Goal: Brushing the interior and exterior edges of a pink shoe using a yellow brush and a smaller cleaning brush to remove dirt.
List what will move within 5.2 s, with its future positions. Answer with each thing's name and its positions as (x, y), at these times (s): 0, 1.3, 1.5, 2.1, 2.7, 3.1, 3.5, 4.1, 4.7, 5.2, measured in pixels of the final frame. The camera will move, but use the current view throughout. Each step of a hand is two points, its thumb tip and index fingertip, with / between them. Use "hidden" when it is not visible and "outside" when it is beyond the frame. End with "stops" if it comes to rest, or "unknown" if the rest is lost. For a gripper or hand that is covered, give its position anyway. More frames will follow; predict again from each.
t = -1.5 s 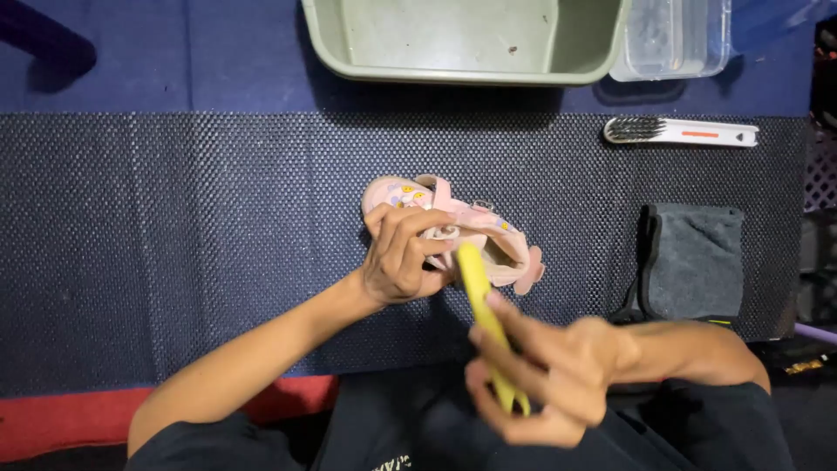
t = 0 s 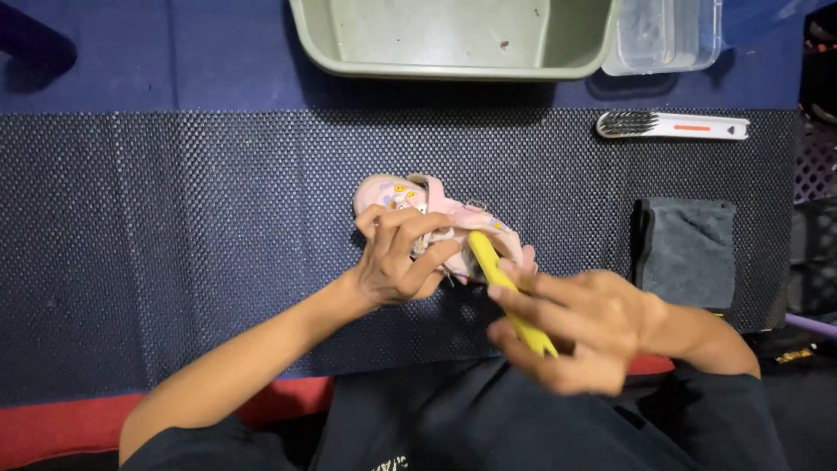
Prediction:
small pink patterned shoe: (441, 232) (437, 232) (440, 219) (442, 216) stops
yellow brush: (513, 297) (526, 297) (531, 273) (514, 283) (528, 296) (511, 278) (524, 290) (548, 350) (554, 279) (547, 271)
left hand: (438, 246)/(457, 238) (434, 245)/(449, 251) (446, 233)/(451, 242) (481, 281)/(459, 248) (498, 293)/(456, 248) (497, 297)/(459, 245) (495, 298)/(459, 243) (497, 291)/(460, 242) (509, 293)/(460, 240) (507, 297)/(462, 239)
right hand: (501, 331)/(509, 336) (532, 329)/(516, 314) (534, 301)/(521, 277) (519, 303)/(500, 283) (526, 315)/(506, 292) (509, 297)/(501, 273) (522, 310)/(504, 285) (546, 392)/(549, 377) (573, 298)/(554, 292) (584, 291)/(554, 276)

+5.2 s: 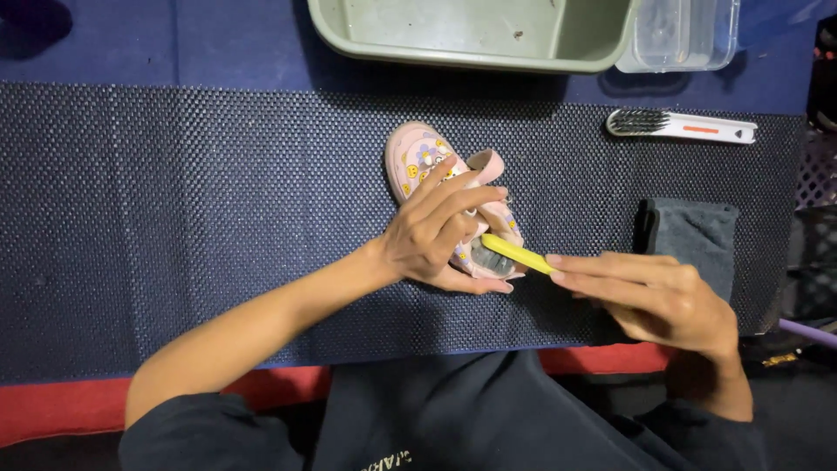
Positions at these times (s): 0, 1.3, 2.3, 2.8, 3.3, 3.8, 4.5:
yellow brush: (556, 270) (533, 247) (538, 225) (531, 239) (534, 236) (548, 223) (559, 254)
right hand: (592, 291)/(563, 274) (558, 236)/(510, 242) (562, 212)/(515, 223) (545, 232)/(504, 239) (553, 231)/(511, 240) (564, 219)/(526, 224) (603, 278)/(533, 236)

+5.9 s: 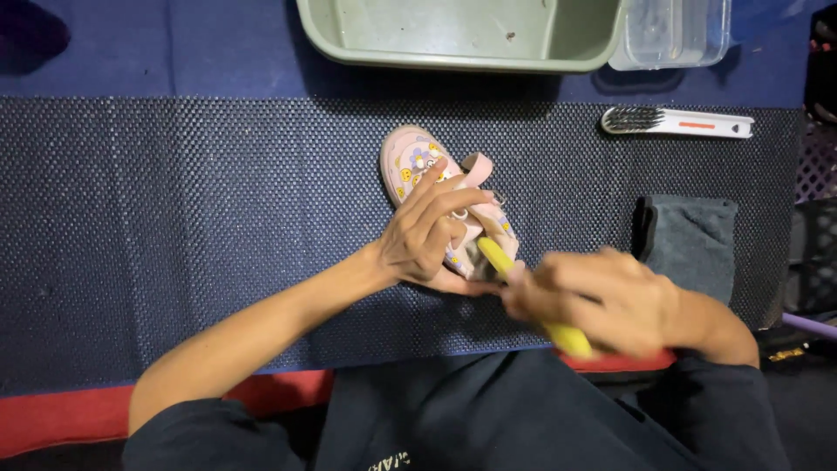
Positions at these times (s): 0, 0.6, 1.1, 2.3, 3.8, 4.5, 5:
yellow brush: (531, 294) (516, 287) (522, 288) (533, 300) (512, 260) (518, 240) (524, 228)
left hand: (505, 295)/(460, 234) (495, 299)/(454, 246) (495, 303)/(452, 252) (484, 300)/(489, 230) (486, 298)/(490, 221) (479, 305)/(490, 210) (484, 307)/(495, 211)
right hand: (535, 315)/(522, 289) (521, 312)/(490, 300) (542, 323)/(492, 296) (564, 324)/(521, 313) (534, 264)/(506, 277) (529, 248)/(493, 217) (542, 237)/(526, 181)

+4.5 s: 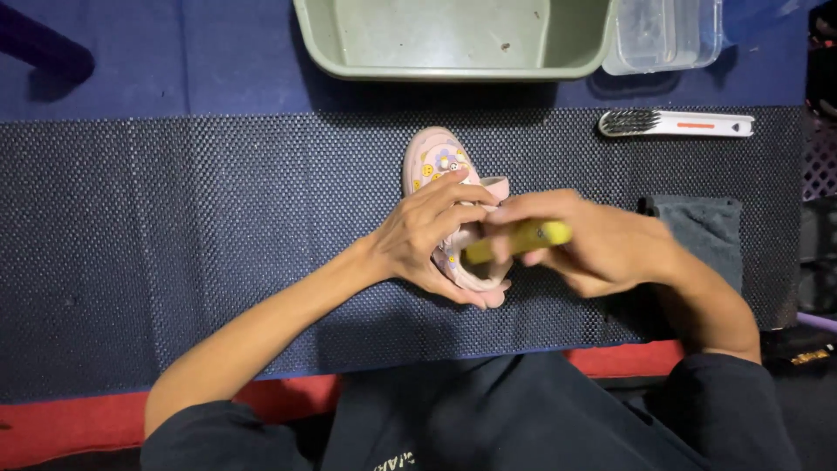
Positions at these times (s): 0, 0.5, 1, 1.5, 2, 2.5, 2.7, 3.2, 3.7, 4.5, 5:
yellow brush: (515, 242) (520, 230) (533, 238) (526, 245) (536, 242) (549, 248) (541, 250) (563, 238) (571, 195) (543, 200) (544, 197)
left hand: (481, 307)/(488, 214) (485, 309)/(492, 215) (493, 305)/(500, 197) (490, 305)/(495, 216) (486, 309)/(501, 214) (489, 306)/(501, 218) (489, 304)/(501, 217) (489, 305)/(497, 219) (488, 305)/(494, 218) (487, 305)/(491, 222) (483, 304)/(489, 206)
right hand: (526, 249)/(490, 220) (539, 238)/(518, 184) (558, 242)/(553, 262) (532, 268)/(507, 250) (543, 266)/(520, 255) (558, 271)/(528, 257) (541, 273)/(515, 261) (576, 252)/(581, 231) (591, 196)/(600, 164) (565, 184)/(565, 164) (564, 186)/(553, 161)

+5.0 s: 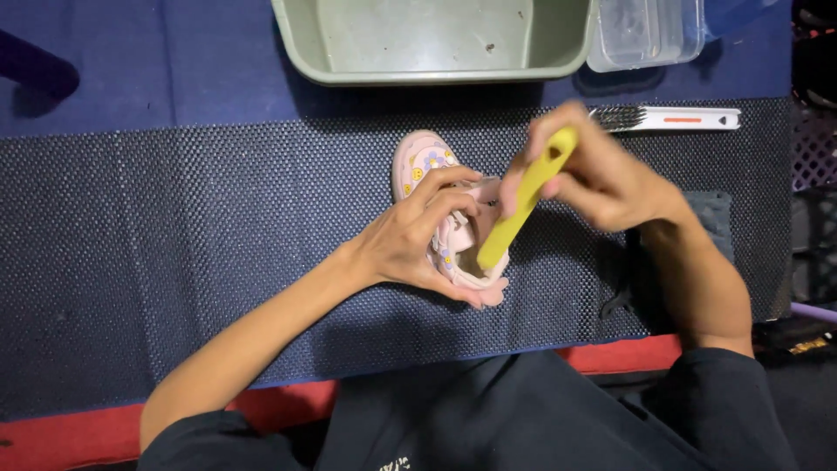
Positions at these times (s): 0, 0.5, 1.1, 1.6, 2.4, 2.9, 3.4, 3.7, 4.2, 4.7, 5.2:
yellow brush: (527, 198) (529, 197) (553, 154) (548, 168) (531, 155) (534, 160) (594, 138) (569, 145) (610, 154) (530, 227) (556, 254)
left hand: (476, 305)/(477, 208) (476, 307)/(477, 204) (478, 306)/(480, 204) (478, 307)/(478, 205) (502, 283)/(498, 235) (499, 285)/(500, 235) (501, 284)/(502, 235) (498, 283)/(499, 232) (491, 302)/(486, 231) (491, 302)/(484, 211) (493, 299)/(478, 212)
right hand: (547, 186)/(535, 162) (553, 189)/(541, 167) (576, 139)/(583, 107) (568, 155)/(568, 125) (556, 132)/(561, 110) (557, 150)/(567, 122) (625, 135)/(653, 99) (598, 137)/(619, 107) (645, 143)/(674, 120) (540, 244)/(539, 213) (564, 276)/(573, 264)

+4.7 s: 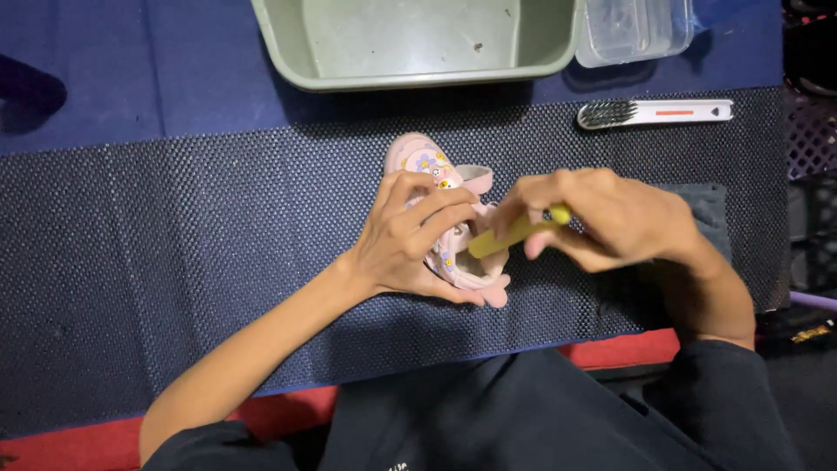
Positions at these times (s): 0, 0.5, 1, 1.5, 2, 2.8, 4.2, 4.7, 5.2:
yellow brush: (519, 229) (545, 256) (535, 272) (509, 274) (517, 291) (498, 264) (508, 269) (485, 271) (503, 269)
right hand: (530, 246)/(527, 215) (553, 278)/(563, 266) (571, 280)/(567, 280) (541, 288)/(517, 298) (527, 320)/(523, 313) (514, 278)/(506, 284) (502, 270)/(487, 269) (476, 266)/(466, 267) (494, 278)/(482, 263)

